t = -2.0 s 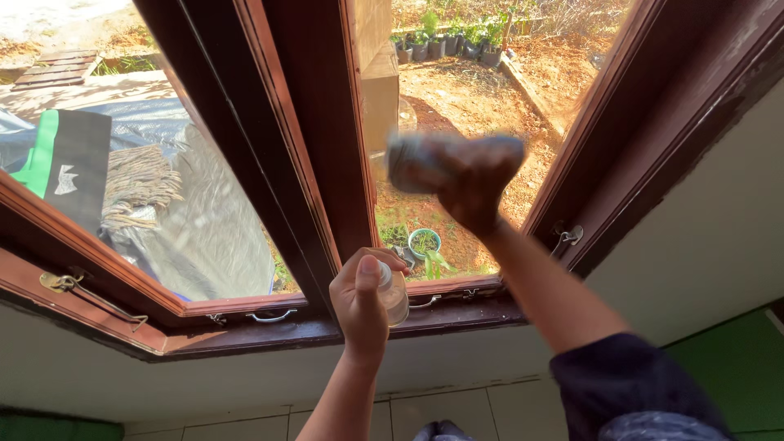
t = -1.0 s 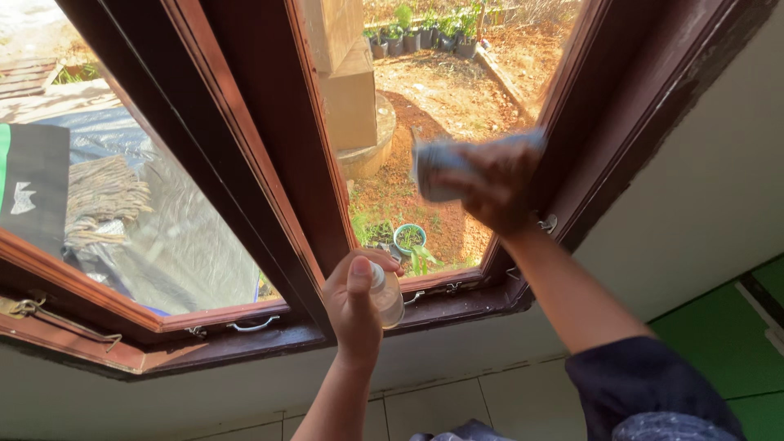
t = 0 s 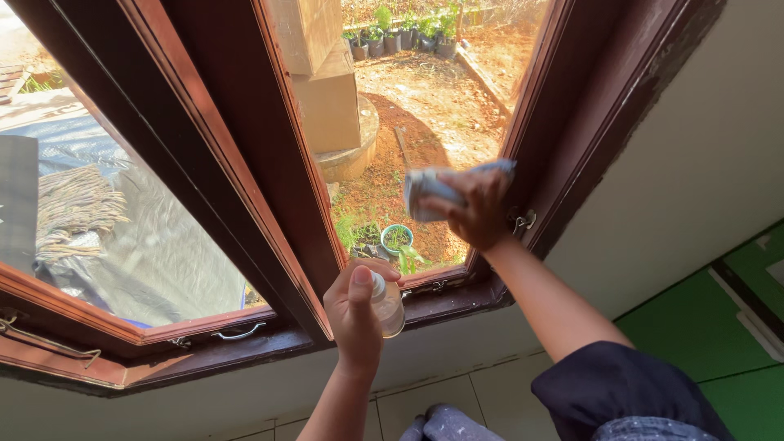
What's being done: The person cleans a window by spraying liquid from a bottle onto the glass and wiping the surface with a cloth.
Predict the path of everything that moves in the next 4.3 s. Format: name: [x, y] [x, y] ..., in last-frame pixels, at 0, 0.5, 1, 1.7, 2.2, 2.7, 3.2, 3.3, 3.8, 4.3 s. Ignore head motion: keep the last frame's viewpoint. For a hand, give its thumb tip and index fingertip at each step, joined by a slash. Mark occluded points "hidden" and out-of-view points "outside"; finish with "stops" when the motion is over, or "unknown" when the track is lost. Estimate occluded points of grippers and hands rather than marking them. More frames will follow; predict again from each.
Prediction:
gray-blue cleaning cloth: [443, 192] [438, 233] [446, 21] [427, 253] [416, 148] [382, 174] [385, 234] [389, 184] [375, 140] [389, 265]
small clear spray bottle: [386, 306] [386, 312] [381, 309] [371, 314] [358, 324] [359, 327] [345, 332] [343, 329] [344, 327] [344, 337]
left hand: [359, 270]/[391, 281] [358, 274]/[391, 285] [352, 274]/[387, 282] [344, 277]/[376, 286] [327, 282]/[363, 293] [327, 288]/[362, 297] [311, 293]/[347, 299] [309, 292]/[346, 298] [308, 292]/[345, 300] [309, 301]/[344, 307]
right hand: [431, 201]/[423, 201] [440, 238]/[421, 237] [483, 32]/outside [425, 258]/[404, 259] [409, 158]/[389, 153] [373, 188]/[371, 170] [386, 242]/[367, 239] [390, 192]/[369, 189] [376, 151]/[345, 143] [385, 274]/[363, 274]

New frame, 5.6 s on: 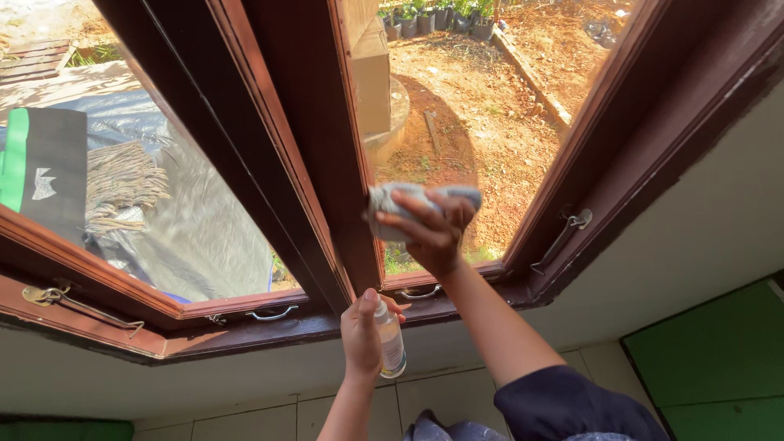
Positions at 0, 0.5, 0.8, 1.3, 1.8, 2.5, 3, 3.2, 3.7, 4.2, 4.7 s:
gray-blue cleaning cloth: [412, 208] [415, 263] [418, 267] [414, 210] [414, 268] [407, 214] [416, 263] [418, 281] [420, 286] [422, 202] [417, 250]
right hand: [398, 216]/[381, 214] [408, 275]/[392, 274] [415, 275]/[394, 269] [401, 218]/[386, 215] [413, 277]/[392, 275] [393, 222]/[379, 219] [408, 274]/[391, 272] [422, 289]/[398, 287] [429, 300]/[399, 293] [411, 213]/[394, 209] [406, 260]/[389, 258]

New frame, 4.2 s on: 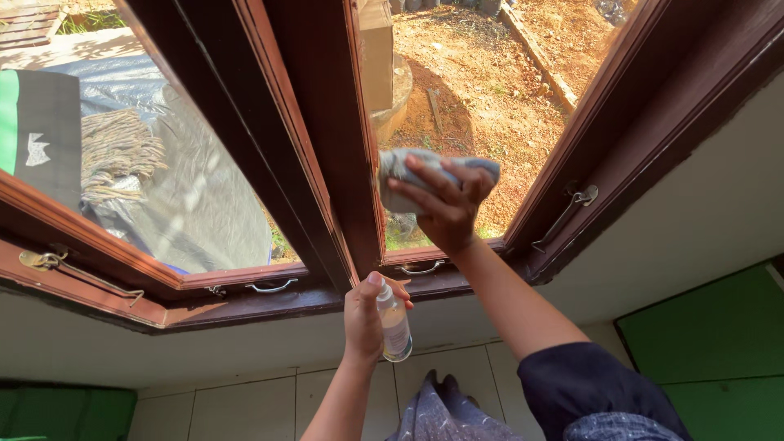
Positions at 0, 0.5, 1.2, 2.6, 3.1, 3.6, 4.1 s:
gray-blue cleaning cloth: [424, 179] [417, 230] [416, 265] [422, 181] [415, 245] [416, 268] [417, 269]
left hand: [374, 276]/[398, 298] [374, 280]/[397, 301] [373, 279]/[397, 299] [359, 286]/[387, 304] [356, 286]/[384, 302] [361, 285]/[389, 302] [365, 285]/[393, 303]
right hand: [413, 190]/[396, 186] [406, 240]/[389, 237] [419, 281]/[396, 274] [408, 190]/[390, 186] [406, 256]/[392, 250] [416, 277]/[395, 273] [415, 282]/[394, 276]

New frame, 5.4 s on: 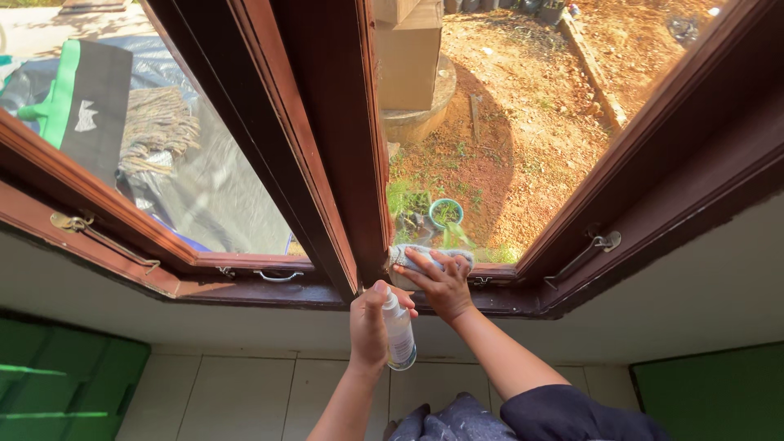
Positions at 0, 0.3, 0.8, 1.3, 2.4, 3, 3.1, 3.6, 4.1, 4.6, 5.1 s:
gray-blue cleaning cloth: [425, 262] [424, 270] [424, 270] [434, 252] [420, 267] [424, 269] [423, 270] [424, 270] [426, 271] [421, 184] [418, 238]
small clear spray bottle: [398, 333] [406, 333] [425, 334] [431, 338] [432, 331] [432, 334] [433, 335] [424, 339] [420, 345] [419, 336] [412, 338]
left hand: [378, 284]/[404, 304] [383, 283]/[409, 302] [396, 292]/[422, 306] [389, 305]/[421, 310] [393, 294]/[423, 303] [395, 296]/[423, 305] [393, 295]/[422, 304] [383, 298]/[411, 307] [378, 303]/[409, 312] [380, 293]/[413, 304] [371, 295]/[405, 305]
right hand: [416, 277]/[399, 266] [416, 290]/[397, 276] [416, 298]/[396, 279] [427, 269]/[412, 255] [411, 294]/[393, 275] [414, 297]/[396, 278] [415, 297]/[396, 278] [419, 297]/[395, 278] [421, 290]/[398, 279] [417, 196]/[390, 183] [411, 248]/[389, 237]

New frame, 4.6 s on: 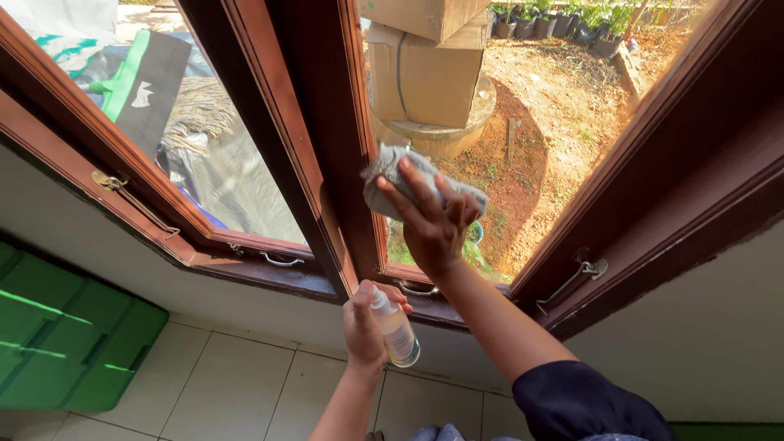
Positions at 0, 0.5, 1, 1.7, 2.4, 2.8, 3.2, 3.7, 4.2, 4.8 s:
gray-blue cleaning cloth: [414, 187] [411, 241] [414, 278] [415, 284] [421, 198] [414, 203] [415, 263] [415, 280] [413, 288] [436, 203]
small clear spray bottle: [394, 331] [389, 332] [369, 323] [366, 320] [361, 319] [363, 318] [359, 316] [359, 320] [358, 317] [363, 322]
left hand: [364, 284]/[395, 300] [356, 285]/[388, 301] [345, 275]/[373, 294] [353, 273]/[376, 295] [351, 272]/[375, 298] [352, 269]/[375, 295] [348, 270]/[370, 294] [348, 272]/[371, 297] [346, 272]/[367, 294] [349, 272]/[373, 297]
right hand: [410, 198]/[384, 182] [404, 249]/[383, 236] [404, 292]/[387, 278] [402, 296]/[390, 285] [403, 209]/[392, 199] [398, 210]/[385, 200] [402, 272]/[391, 264] [407, 291]/[391, 280] [408, 299]/[389, 282] [428, 212]/[413, 201]

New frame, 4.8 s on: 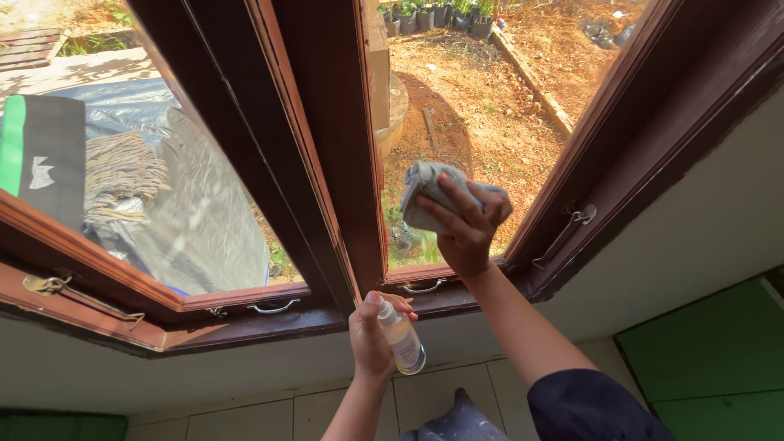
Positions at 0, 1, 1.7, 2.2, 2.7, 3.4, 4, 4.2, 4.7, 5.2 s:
gray-blue cleaning cloth: [441, 198] [425, 222] [424, 241] [419, 274] [419, 285] [430, 198] [421, 254] [420, 275] [425, 279] [433, 281]
small clear spray bottle: [402, 339] [400, 327] [399, 327] [397, 334] [403, 343] [405, 334] [402, 331] [404, 329] [417, 329] [424, 327]
left hand: [371, 295]/[400, 311] [371, 285]/[400, 301] [372, 285]/[400, 302] [369, 292]/[399, 308] [374, 298]/[402, 315] [376, 291]/[407, 309] [372, 288]/[401, 303] [374, 286]/[403, 302] [393, 287]/[418, 305] [400, 285]/[425, 306]
right hand: [434, 209]/[420, 203] [416, 238]/[400, 233] [407, 253]/[398, 250] [415, 287]/[397, 281] [414, 310]/[397, 295] [420, 211]/[405, 205] [410, 268]/[400, 264] [419, 291]/[406, 288] [421, 305]/[410, 296] [425, 303]/[418, 293]

